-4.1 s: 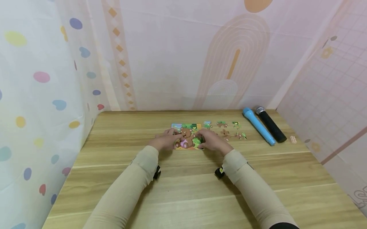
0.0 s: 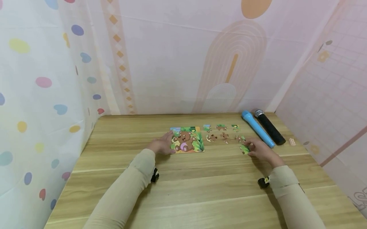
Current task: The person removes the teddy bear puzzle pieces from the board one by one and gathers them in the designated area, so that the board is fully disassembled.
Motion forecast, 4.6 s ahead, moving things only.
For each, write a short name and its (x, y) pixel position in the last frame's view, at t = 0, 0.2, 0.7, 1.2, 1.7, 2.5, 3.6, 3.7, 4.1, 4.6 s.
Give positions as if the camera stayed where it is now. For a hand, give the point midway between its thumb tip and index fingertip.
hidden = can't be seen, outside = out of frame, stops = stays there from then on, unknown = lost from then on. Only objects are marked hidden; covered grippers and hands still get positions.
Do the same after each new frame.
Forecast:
right hand: (237, 148) (237, 148) (234, 144) (200, 140) (182, 146) (179, 145) stops

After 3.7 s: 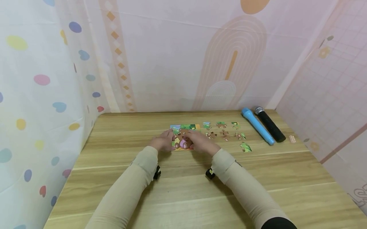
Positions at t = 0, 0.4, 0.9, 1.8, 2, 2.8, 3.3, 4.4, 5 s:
pink and brown puzzle piece: (186, 144) (186, 144) (186, 143) (189, 142) (193, 141) (210, 143) (221, 144) (229, 148) (229, 148)
right hand: (178, 142) (179, 143) (179, 143) (184, 141) (186, 140) (202, 141) (214, 145) (206, 137) (174, 142)

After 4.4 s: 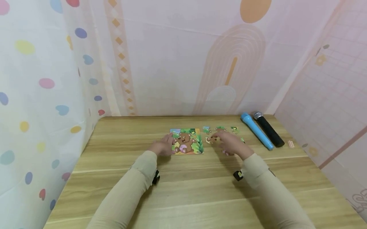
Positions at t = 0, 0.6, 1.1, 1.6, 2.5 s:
yellow and brown puzzle piece: (176, 149) (176, 149) (176, 148) (176, 146) (209, 148)
right hand: (205, 140) (174, 145) (171, 146) (171, 145) (202, 147)

